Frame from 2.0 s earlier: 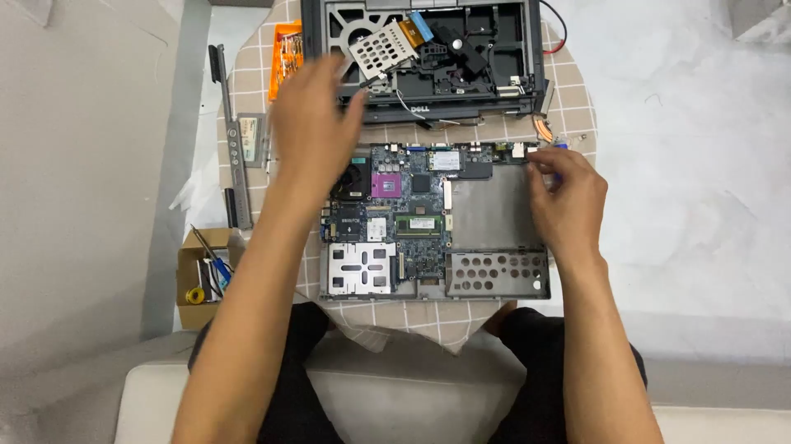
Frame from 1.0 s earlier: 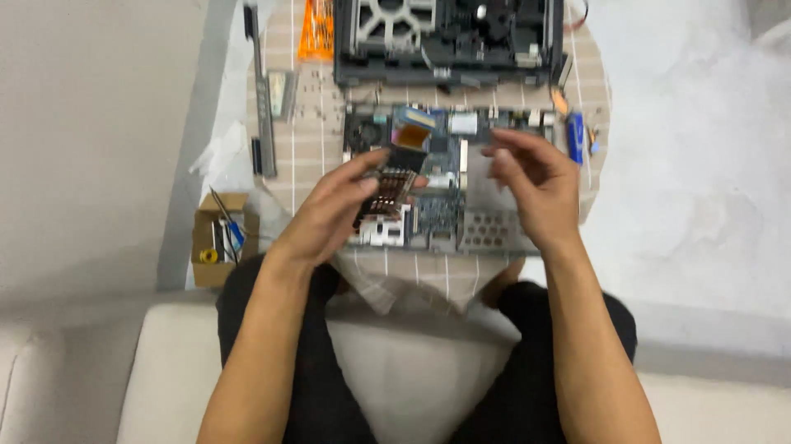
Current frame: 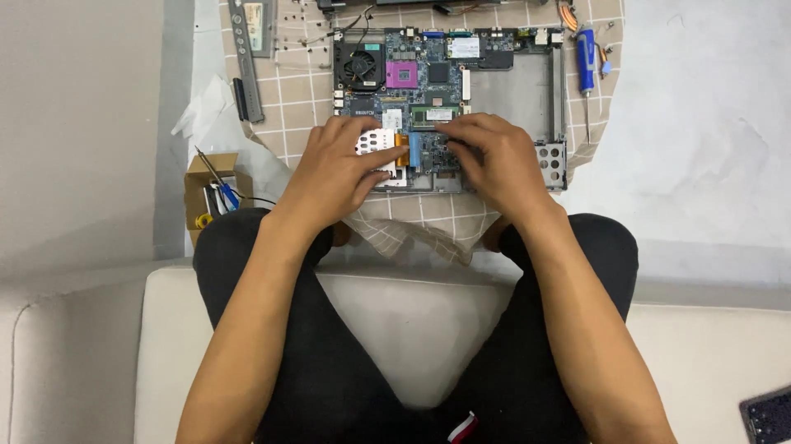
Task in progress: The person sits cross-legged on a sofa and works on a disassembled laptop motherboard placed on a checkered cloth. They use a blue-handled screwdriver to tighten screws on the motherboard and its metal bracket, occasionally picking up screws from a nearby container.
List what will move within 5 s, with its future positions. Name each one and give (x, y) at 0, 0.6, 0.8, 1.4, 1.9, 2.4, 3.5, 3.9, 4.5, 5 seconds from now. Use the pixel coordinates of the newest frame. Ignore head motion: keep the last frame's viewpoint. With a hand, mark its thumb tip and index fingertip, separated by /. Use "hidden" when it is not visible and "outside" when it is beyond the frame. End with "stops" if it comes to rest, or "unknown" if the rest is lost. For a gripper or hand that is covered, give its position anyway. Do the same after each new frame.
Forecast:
left hand: (386, 175)/(401, 157) (391, 178)/(404, 164) (391, 178)/(404, 164) (389, 178)/(401, 164) (387, 181)/(400, 167) (388, 180)/(400, 166) (380, 185)/(383, 146) (373, 181)/(378, 142) stops
right hand: (451, 145)/(439, 130) (439, 158)/(423, 156) (443, 161)/(423, 160) (434, 161)/(420, 162) (430, 173)/(417, 164) (440, 168)/(416, 151) (421, 166)/(419, 150) (439, 155)/(424, 145) (448, 134)/(424, 125) (445, 152)/(426, 150)

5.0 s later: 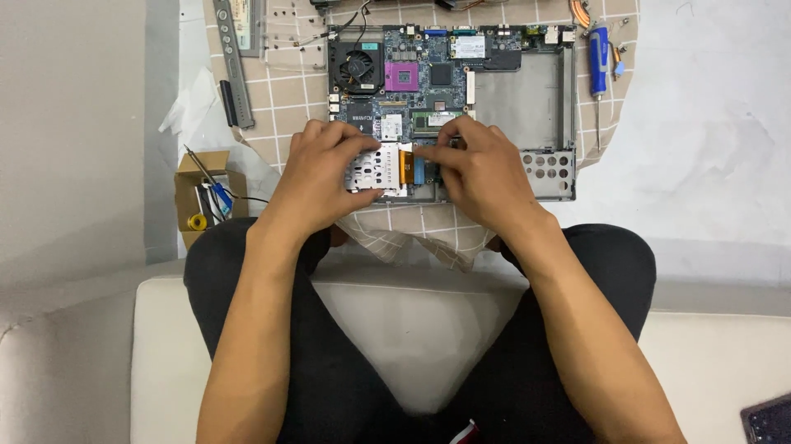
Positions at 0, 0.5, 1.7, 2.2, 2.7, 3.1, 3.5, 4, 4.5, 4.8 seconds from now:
small black speaker module: hidden hidden hidden outside (431, 189) (429, 195) stops
left hand: (373, 195)/(375, 149) (374, 198)/(376, 150) (365, 32)/(372, 37) (344, 32)/(349, 35) (412, 197)/(418, 177) (407, 205)/(416, 187) (405, 212)/(412, 199) (402, 221)/(412, 198) stops

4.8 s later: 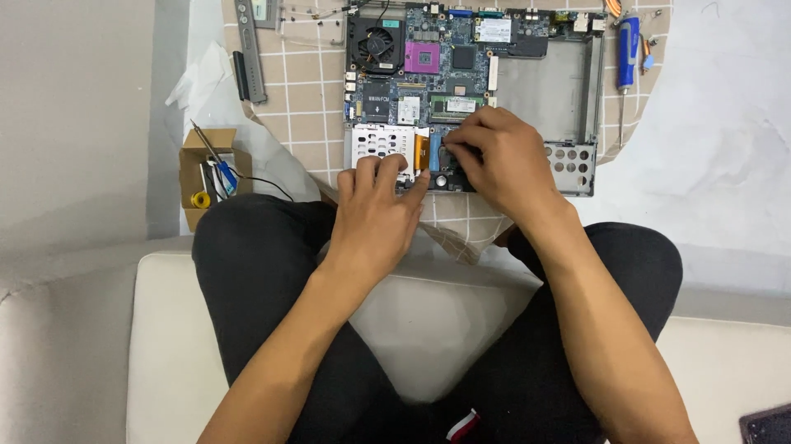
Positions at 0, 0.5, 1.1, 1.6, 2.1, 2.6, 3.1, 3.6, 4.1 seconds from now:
left hand: (413, 205)/(424, 182) (435, 158)/(442, 140) (440, 154)/(447, 148) (440, 151)/(446, 150) (435, 151)/(444, 157) (435, 148)/(437, 146) (434, 147)/(432, 139) (423, 149)/(426, 139) (425, 151)/(423, 143)
right hand: (453, 146)/(448, 142) (451, 147)/(450, 143) (467, 147)/(459, 140) (470, 143)/(456, 138) (472, 143)/(457, 138) (458, 150)/(453, 144) (454, 146)/(455, 142) (458, 141)/(456, 143) (457, 139)/(457, 144)

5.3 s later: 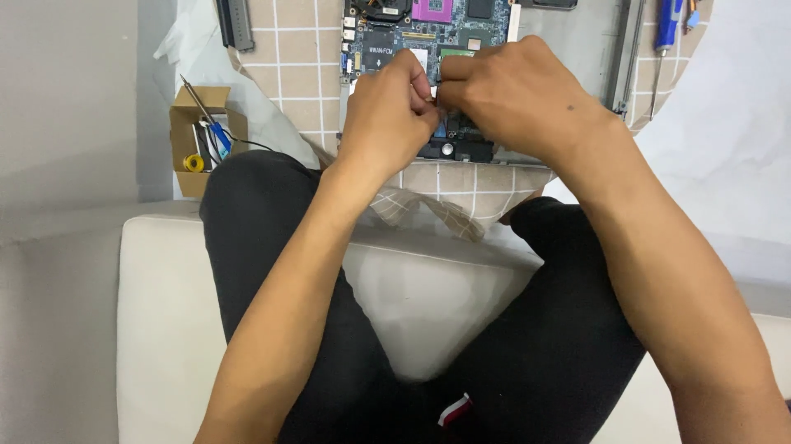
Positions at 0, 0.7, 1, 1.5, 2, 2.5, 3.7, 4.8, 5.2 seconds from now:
blue-handled screwdriver: (667, 27) (667, 27) (667, 27) (667, 27) (667, 27) (667, 27) (667, 27) outside outside
left hand: (420, 114)/(422, 99) (377, 94)/(354, 79) (373, 103)/(343, 75) (371, 97)/(342, 78) (365, 97)/(338, 80) (364, 96)/(336, 82) (359, 105)/(337, 86) (348, 105)/(337, 83) (343, 67)/(323, 69)
right hand: (486, 92)/(472, 107) (489, 116)/(458, 105) (473, 124)/(456, 120) (473, 131)/(443, 114) (473, 118)/(448, 114) (468, 125)/(446, 123) (459, 120)/(445, 104) outside outside

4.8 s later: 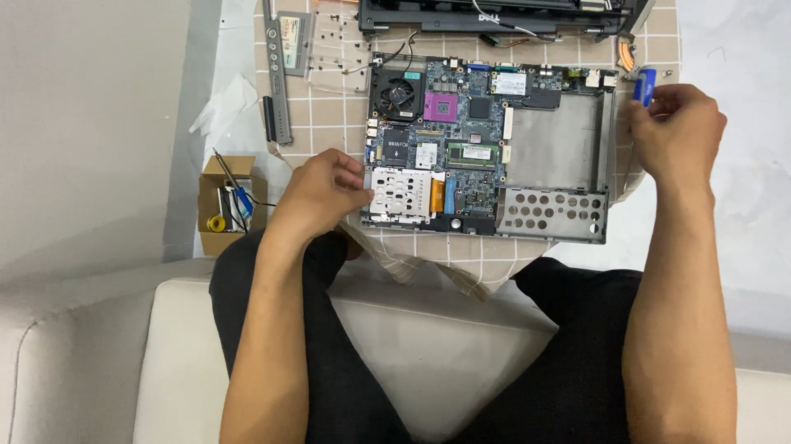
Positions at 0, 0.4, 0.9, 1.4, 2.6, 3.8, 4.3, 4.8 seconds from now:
blue-handled screwdriver: (643, 99) (675, 95) (553, 38) outside outside outside outside outside
tiny screw: hidden hidden hidden hidden outside outside outside (379, 8)
left hand: (372, 195)/(362, 176) (370, 168)/(352, 167) (245, 8)/(244, 0) (277, 25)/(285, 12) outside outside outside (372, 14)/(382, 6)
right hand: (635, 104)/(647, 100) (673, 93)/(681, 82) (561, 46)/(578, 23) outside outside outside outside outside

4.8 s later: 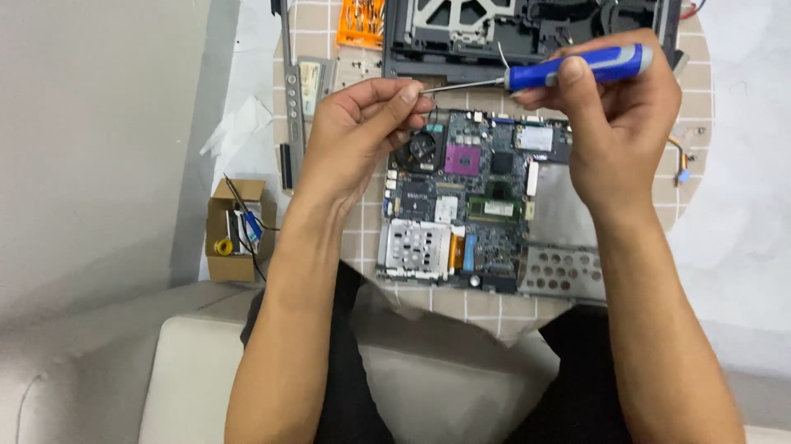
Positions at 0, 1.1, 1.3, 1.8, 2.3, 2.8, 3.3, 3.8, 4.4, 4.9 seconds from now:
blue-handled screwdriver: (556, 72) (503, 220) (494, 218) (487, 217) (486, 217) (485, 223) (476, 247) (461, 253) (458, 254) (457, 242)
left hand: (415, 101)/(424, 89) (466, 257)/(475, 230) (465, 251)/(473, 233) (460, 241)/(468, 231) (461, 239)/(466, 232) (450, 243)/(463, 236) (463, 250)/(468, 250) (468, 255)/(475, 255) (472, 264)/(475, 252) (467, 255)/(459, 265)
right hand: (569, 65)/(575, 63) (473, 236)/(483, 219) (467, 234)/(477, 217) (463, 231)/(474, 216) (461, 231)/(473, 214) (444, 237)/(482, 226) (470, 248)/(486, 230) (439, 238)/(499, 212) (442, 237)/(497, 218) (467, 247)/(468, 218)

